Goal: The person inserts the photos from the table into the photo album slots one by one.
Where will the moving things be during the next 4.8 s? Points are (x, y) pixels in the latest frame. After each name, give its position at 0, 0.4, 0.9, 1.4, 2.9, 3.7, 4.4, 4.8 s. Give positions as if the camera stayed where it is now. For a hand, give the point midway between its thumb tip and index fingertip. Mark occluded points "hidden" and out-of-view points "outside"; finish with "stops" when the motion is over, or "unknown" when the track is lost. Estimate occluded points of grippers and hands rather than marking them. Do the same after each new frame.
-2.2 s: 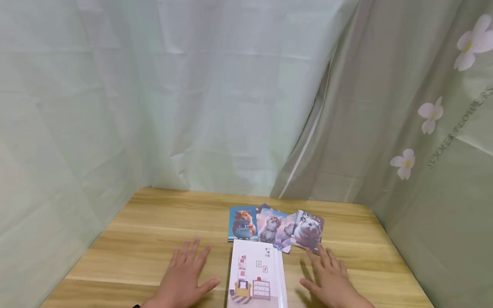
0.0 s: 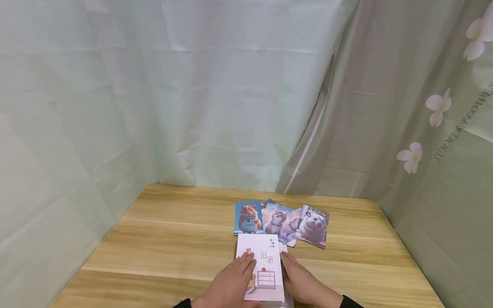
white photo album with illustrated cover: (262, 270) (261, 269) (262, 269) (258, 270) (236, 269) stops
left hand: (251, 283) (249, 279) (247, 266) (231, 251) (182, 253) (180, 264) stops

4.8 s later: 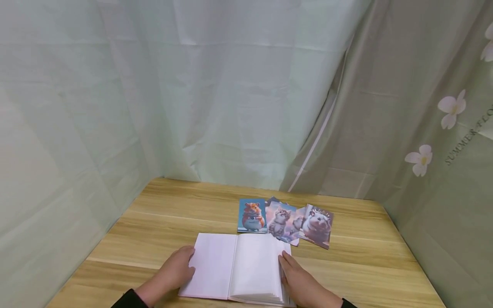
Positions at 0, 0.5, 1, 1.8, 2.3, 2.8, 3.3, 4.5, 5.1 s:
left hand: (185, 260) (197, 258) (219, 264) (243, 276) (245, 279) stops
right hand: (271, 270) (272, 269) (272, 270) (272, 270) (273, 270) (275, 263) (297, 235) (316, 217) (315, 219)

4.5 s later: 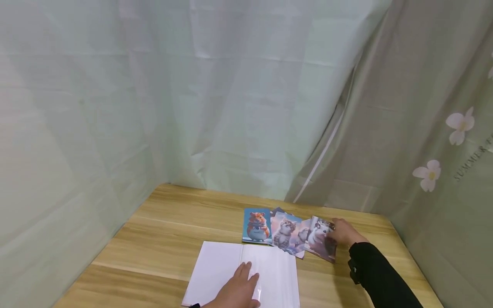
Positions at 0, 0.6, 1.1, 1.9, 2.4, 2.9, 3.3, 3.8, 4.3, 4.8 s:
photo of white hamster with crown: (321, 239) (321, 238) (323, 236) (323, 219) (296, 214) (277, 215) (273, 217) stops
right hand: (322, 228) (321, 231) (327, 223) (334, 207) (309, 204) (291, 207) (286, 211) stops

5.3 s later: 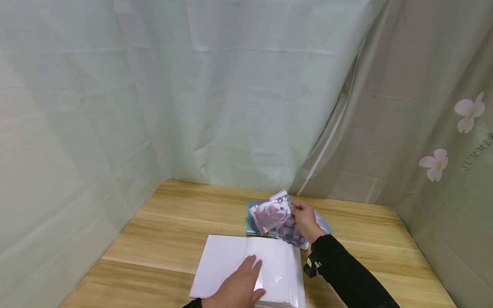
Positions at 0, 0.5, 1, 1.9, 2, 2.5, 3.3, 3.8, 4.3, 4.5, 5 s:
photo of white hamster with crown: (272, 213) (272, 213) (272, 214) (269, 215) (270, 215) (270, 215) (265, 215) (266, 219) (269, 223) stops
left hand: (255, 279) (256, 275) (254, 275) (250, 272) (249, 270) (249, 272) (249, 271) (249, 270) (250, 271) (250, 272) (257, 278)
right hand: (285, 207) (286, 206) (285, 207) (282, 208) (282, 208) (282, 209) (277, 209) (277, 210) (277, 211) (277, 211) (274, 206)

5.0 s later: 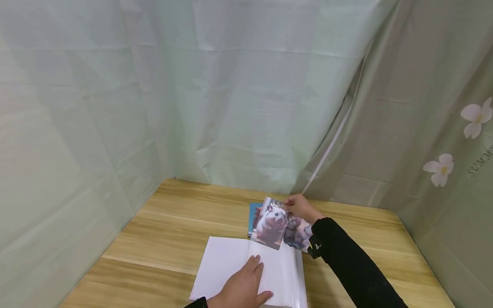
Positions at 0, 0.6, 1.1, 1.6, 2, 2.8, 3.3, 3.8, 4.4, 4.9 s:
photo of white hamster with crown: (271, 223) (269, 227) (267, 234) (267, 245) (266, 250) (267, 255) (267, 255) (266, 259) (266, 267) (265, 269)
right hand: (276, 208) (271, 210) (267, 217) (264, 224) (264, 230) (262, 228) (256, 230) (256, 234) (255, 239) (255, 242)

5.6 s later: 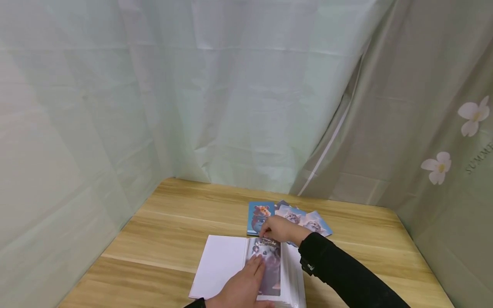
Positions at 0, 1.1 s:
right hand: (253, 238) (261, 228)

